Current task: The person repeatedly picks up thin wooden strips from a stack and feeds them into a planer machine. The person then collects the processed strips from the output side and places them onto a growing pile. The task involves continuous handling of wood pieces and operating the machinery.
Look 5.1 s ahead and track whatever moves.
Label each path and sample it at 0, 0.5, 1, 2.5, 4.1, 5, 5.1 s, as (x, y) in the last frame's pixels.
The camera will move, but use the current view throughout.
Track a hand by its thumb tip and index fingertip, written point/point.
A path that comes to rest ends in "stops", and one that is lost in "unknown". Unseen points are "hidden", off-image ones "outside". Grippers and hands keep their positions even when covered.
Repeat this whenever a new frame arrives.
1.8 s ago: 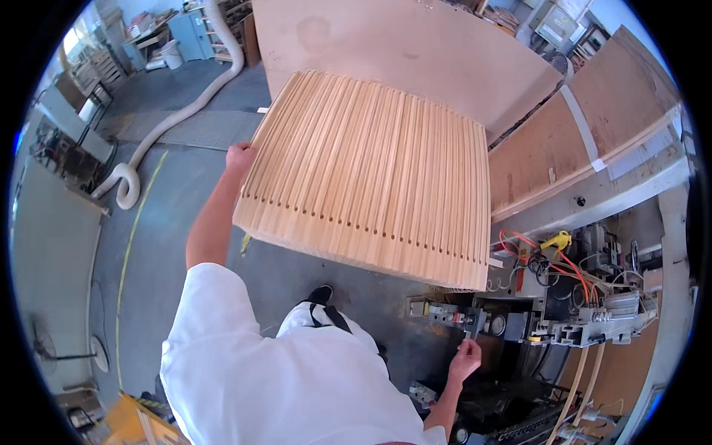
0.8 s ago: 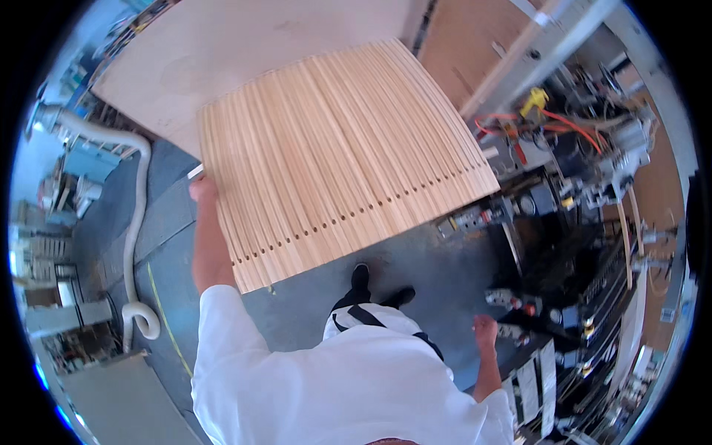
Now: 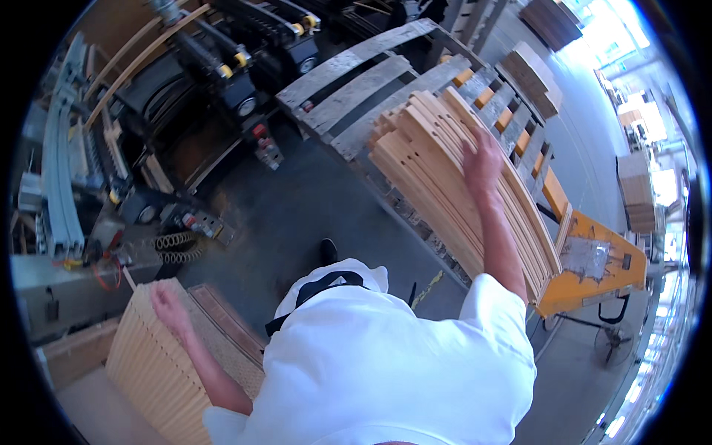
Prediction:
curved wooden strip: (139, 59) (139, 59) (130, 60) (165, 259) (120, 340) hidden hidden
curved wooden strip: (503, 162) (500, 125) (310, 37) (139, 63) (142, 57) stops
left hand: (164, 288)/(155, 282) (194, 140)/(187, 134) (146, 76)/(136, 65) (194, 279)/(190, 283) (119, 338)/(124, 340) (199, 180)/(200, 175) (214, 164)/(215, 159)
right hand: (464, 142)/(473, 128) (514, 154)/(520, 144) (346, 53)/(340, 35) (139, 69)/(139, 66) (240, 137)/(239, 131) (439, 159)/(447, 145) (466, 190)/(476, 179)

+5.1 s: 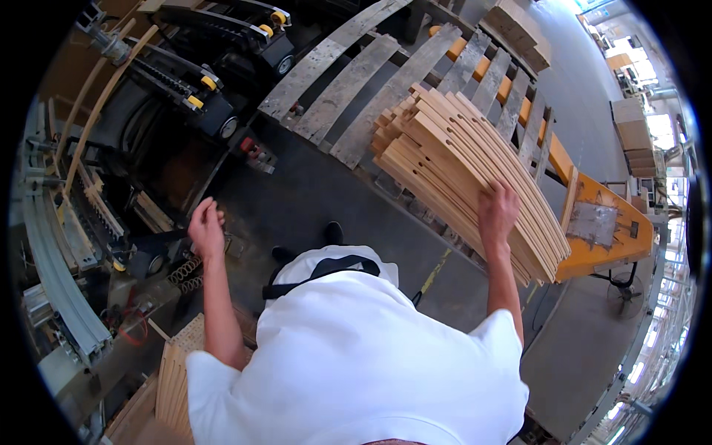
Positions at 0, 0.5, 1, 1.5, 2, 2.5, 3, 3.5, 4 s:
curved wooden strip: (100, 102) (100, 102) (102, 110) (147, 182) (146, 270) (192, 321) (225, 393) (196, 405) (173, 384)
curved wooden strip: (496, 182) (492, 181) (279, 62) (118, 95) (100, 108) (97, 113) (95, 120) (93, 111) (93, 111)
left hand: (209, 206)/(209, 199) (156, 130)/(156, 125) (108, 119)/(101, 109) (169, 173)/(166, 161) (171, 277)/(159, 269) (220, 327)/(214, 328) (261, 398)/(266, 394) (192, 404)/(202, 405) (165, 386)/(171, 386)
right hand: (481, 193)/(490, 182) (496, 202)/(502, 195) (295, 76)/(286, 51) (124, 99)/(113, 102) (101, 117)/(99, 111) (98, 119)/(98, 113) (95, 124)/(93, 114) (118, 180)/(114, 176) (207, 177)/(205, 170)

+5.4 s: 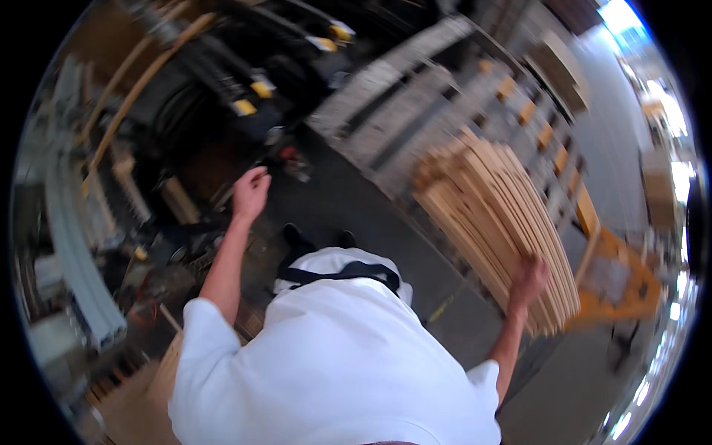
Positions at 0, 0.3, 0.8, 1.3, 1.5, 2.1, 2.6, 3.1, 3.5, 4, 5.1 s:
curved wooden strip: (136, 89) (136, 89) (142, 96) (182, 177) (172, 205) (223, 331) (269, 374) (222, 403) (175, 378) (177, 373) hidden
curved wooden strip: (518, 239) (536, 237) (384, 72) (163, 80) (150, 89) (143, 87) (141, 91) (122, 110) stops
left hand: (266, 177)/(264, 169) (189, 119)/(186, 114) (156, 100)/(147, 91) (214, 164)/(207, 159) (205, 195)/(199, 189) (247, 337)/(243, 338) (302, 382)/(302, 382) (217, 403)/(224, 401) (172, 376)/(182, 377) (172, 371)/(179, 372) (184, 379)/(184, 380)
right hand: (527, 259)/(534, 252) (539, 256)/(546, 249) (396, 94)/(382, 61) (172, 80)/(158, 82) (153, 94)/(146, 95) (144, 91)/(143, 90) (142, 92)/(141, 89) (134, 153)/(131, 153) (211, 241)/(204, 235) (205, 343)/(181, 329) (211, 336)/(207, 333)

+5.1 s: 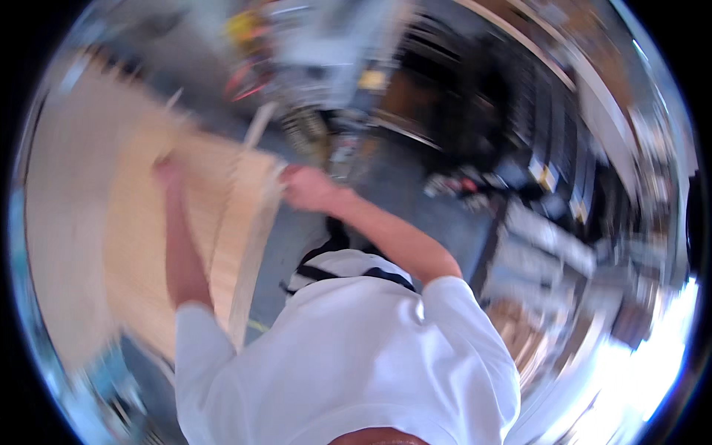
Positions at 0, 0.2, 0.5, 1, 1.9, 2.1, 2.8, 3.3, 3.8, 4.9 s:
curved wooden strip: (525, 40) (525, 40) (525, 40) (525, 40) (508, 69) (502, 108) (432, 159) (294, 270) (175, 238) hidden
curved wooden strip: hidden hidden hidden (492, 391) (563, 138) (529, 73) (496, 25) stops
left hand: (168, 163)/(165, 163) (207, 149)/(207, 141) (402, 183)/(404, 176) (469, 160)/(469, 155) (498, 101)/(496, 91) (496, 152)/(493, 139) (396, 199)/(381, 185) (290, 321)/(283, 322) (172, 220)/(175, 225) (290, 177)/(290, 165)
right hand: (284, 196)/(281, 188) (375, 209)/(378, 195) (514, 330)/(524, 328) (486, 405)/(489, 406) (571, 154)/(574, 138) (532, 77)/(528, 65) (494, 26)/(489, 20) (491, 22)/(488, 13) (422, 80)/(418, 72) (499, 272)/(507, 264)

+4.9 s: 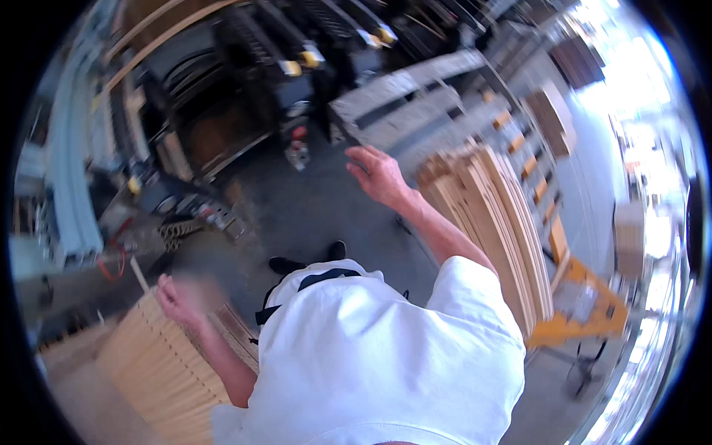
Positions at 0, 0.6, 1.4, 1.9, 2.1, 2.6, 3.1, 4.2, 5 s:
curved wooden strip: (167, 33) (167, 33) (179, 28) (203, 97) (201, 118) (187, 190) (208, 286) (141, 357) hidden
curved wooden strip: hidden (518, 243) (427, 93) (252, 19) (205, 27) (187, 27) (188, 27) (176, 29) (176, 29)
left hand: (168, 284)/(164, 277) (290, 169)/(291, 167) (186, 40)/(177, 27) (243, 98)/(238, 91) (240, 122)/(237, 114) (211, 201)/(198, 198) (228, 298)/(222, 299) (131, 352)/(140, 355) (210, 212)/(209, 203)
right hand: (352, 167)/(351, 153) (520, 253)/(525, 252) (443, 111)/(442, 90) (260, 21)/(248, 14) (207, 30)/(196, 29) (186, 31)/(185, 29) (186, 30)/(184, 29) (252, 158)/(250, 152) (478, 156)/(483, 145)

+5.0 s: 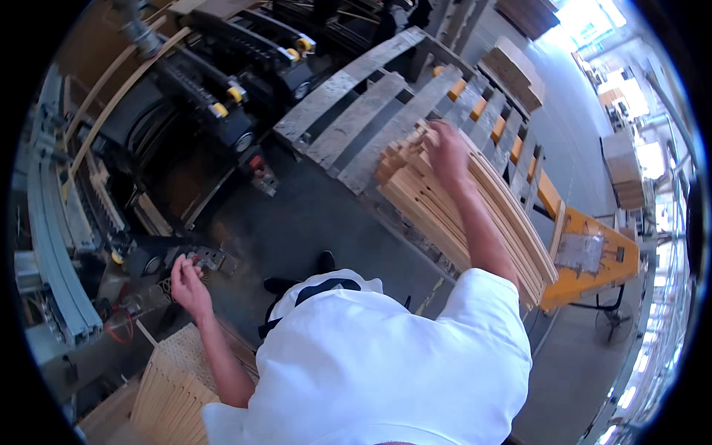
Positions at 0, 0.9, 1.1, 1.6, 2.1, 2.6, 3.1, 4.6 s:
curved wooden strip: (116, 98) (116, 98) (116, 98) (143, 133) (147, 207) (162, 279) (202, 340) (159, 415)
curved wooden strip: hidden (498, 179) (457, 133) (198, 60) (127, 98) (119, 98) (122, 99) (103, 118)
left hand: (184, 264)/(182, 256) (146, 131)/(142, 127) (132, 110)/(123, 104) (167, 128)/(162, 121) (176, 193)/(171, 187) (180, 273)/(175, 276) (217, 343)/(216, 347) (192, 359)/(172, 372)
right hand: (428, 143)/(431, 129) (500, 189)/(503, 175) (463, 148)/(463, 127) (218, 57)/(207, 50) (129, 108)/(122, 108) (120, 109)/(119, 105) (119, 109)/(117, 102) (255, 223)/(250, 213)

